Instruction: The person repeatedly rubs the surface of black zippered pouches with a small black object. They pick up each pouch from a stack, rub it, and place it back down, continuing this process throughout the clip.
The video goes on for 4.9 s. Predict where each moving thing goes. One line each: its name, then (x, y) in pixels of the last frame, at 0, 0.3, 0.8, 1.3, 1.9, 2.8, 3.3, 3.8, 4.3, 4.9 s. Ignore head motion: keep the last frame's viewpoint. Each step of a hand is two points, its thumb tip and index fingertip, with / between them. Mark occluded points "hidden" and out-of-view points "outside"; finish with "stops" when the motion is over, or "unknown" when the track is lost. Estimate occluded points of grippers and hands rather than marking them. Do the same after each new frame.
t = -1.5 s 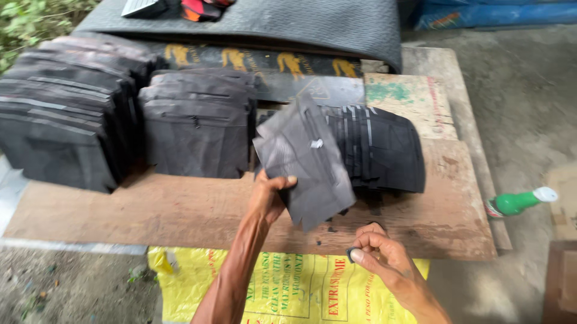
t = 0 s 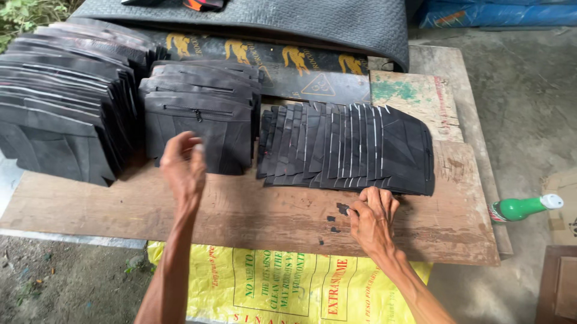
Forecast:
black zippered pouch: (200, 138) (200, 138) (198, 143) (199, 176) (204, 193) (265, 175) (292, 180) (306, 176) (303, 168) (298, 165)
small black rubbing pad: (348, 212) (329, 220) (331, 221) (333, 222) (387, 231) (382, 233) (372, 231) (352, 216) (346, 212) (334, 231)
left hand: (197, 145)/(190, 131) (193, 158)/(137, 143) (175, 164)/(132, 147) (194, 195)/(181, 188) (207, 208)/(197, 196) (261, 194)/(254, 180) (285, 195)/(278, 172) (303, 193)/(304, 178) (302, 187)/(303, 169) (299, 185)/(298, 166)
right hand: (349, 214)/(352, 209) (332, 223)/(332, 217) (351, 213)/(352, 207) (338, 224)/(339, 219) (392, 232)/(390, 225) (382, 238)/(384, 231) (376, 235)/(378, 230) (360, 215)/(353, 210) (355, 213)/(348, 210) (339, 233)/(337, 231)

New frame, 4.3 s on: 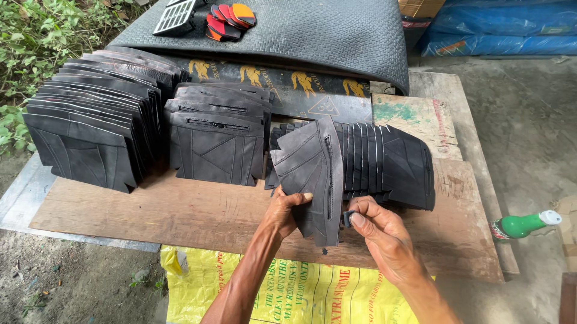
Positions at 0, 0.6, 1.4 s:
small black rubbing pad: (348, 219) (337, 236) (336, 235)
right hand: (356, 219)/(351, 216) (341, 237)/(340, 236) (341, 239)/(342, 237)

